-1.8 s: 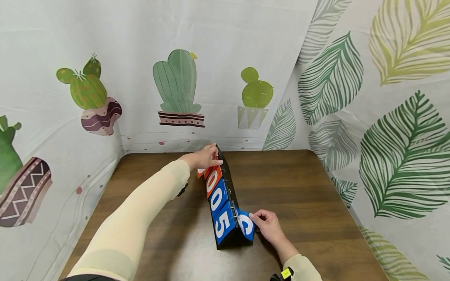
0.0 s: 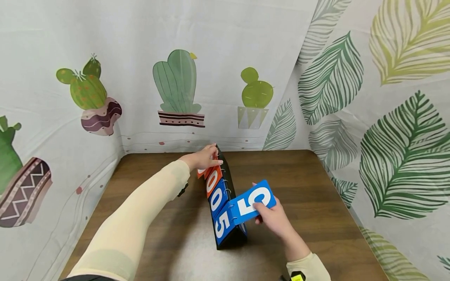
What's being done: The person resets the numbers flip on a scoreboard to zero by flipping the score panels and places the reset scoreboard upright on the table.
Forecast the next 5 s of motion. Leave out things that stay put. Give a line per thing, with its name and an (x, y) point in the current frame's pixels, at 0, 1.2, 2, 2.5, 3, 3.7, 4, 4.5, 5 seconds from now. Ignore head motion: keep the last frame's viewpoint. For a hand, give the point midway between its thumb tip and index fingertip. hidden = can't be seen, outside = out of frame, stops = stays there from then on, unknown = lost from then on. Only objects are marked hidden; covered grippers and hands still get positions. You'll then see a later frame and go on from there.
blue 5/4 number card: (252, 202) (221, 205) (217, 226) (221, 226) stops
right hand: (247, 193) (225, 209) (221, 221) (220, 224) (218, 222) (234, 208) (235, 210) (236, 214) (245, 214)

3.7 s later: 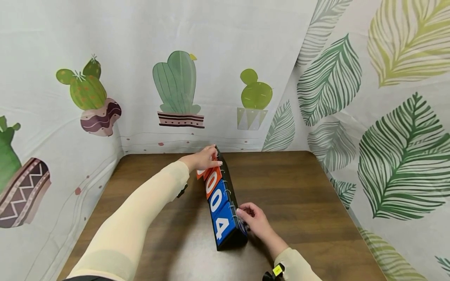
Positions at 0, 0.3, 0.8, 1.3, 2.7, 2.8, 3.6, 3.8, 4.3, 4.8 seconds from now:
right hand: (233, 209) (234, 211) (236, 215) (244, 215) (250, 213) (250, 213) (246, 211) (245, 212) (235, 216) (237, 214)

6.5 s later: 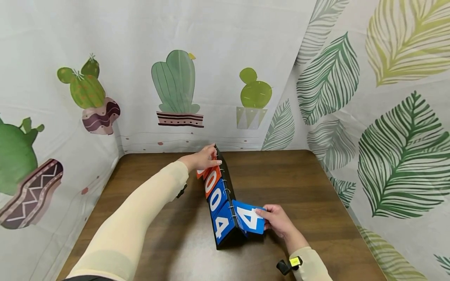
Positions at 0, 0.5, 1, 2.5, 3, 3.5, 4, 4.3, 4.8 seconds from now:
blue 4/3 number card: (249, 218) (253, 215) (253, 204) (205, 217) (213, 229) (222, 224) stops
right hand: (252, 213) (253, 206) (260, 195) (210, 218) (212, 232) (212, 233) (237, 206) (238, 212) (235, 214)

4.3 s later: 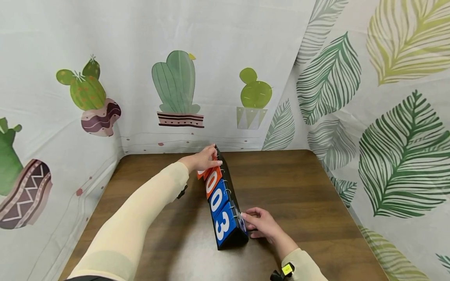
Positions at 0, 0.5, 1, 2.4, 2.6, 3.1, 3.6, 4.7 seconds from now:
blue 3/2 number card: (242, 224) (242, 224) (243, 224) (245, 221) (246, 219) (246, 220) (250, 217) (253, 201)
right hand: (238, 212) (236, 214) (236, 214) (244, 214) (248, 214) (248, 216) (251, 206) (249, 193)

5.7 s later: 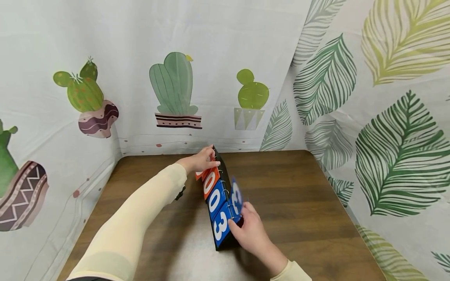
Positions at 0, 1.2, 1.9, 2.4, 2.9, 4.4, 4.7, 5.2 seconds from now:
blue 3/2 number card: (236, 199) (218, 229) (221, 225) stops
blue 2/1 number card: hidden hidden (240, 224) (240, 224) (243, 224) (250, 216) (253, 207) (248, 201)
right hand: (225, 211) (218, 225) (235, 207) (233, 213) (239, 216) (253, 208) (261, 198) (245, 201)

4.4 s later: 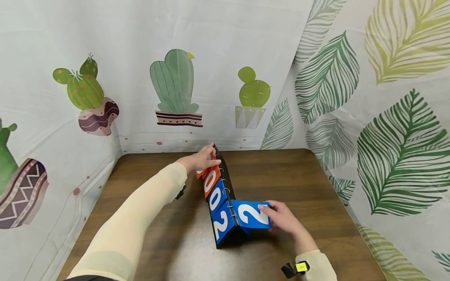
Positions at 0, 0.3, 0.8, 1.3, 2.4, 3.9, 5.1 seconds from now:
blue 2/1 number card: (251, 215) (254, 206) (249, 200) (234, 206) (217, 223) (223, 224) (223, 224)
right hand: (254, 207) (262, 197) (246, 200) (224, 205) (219, 227) (233, 209) (245, 216)

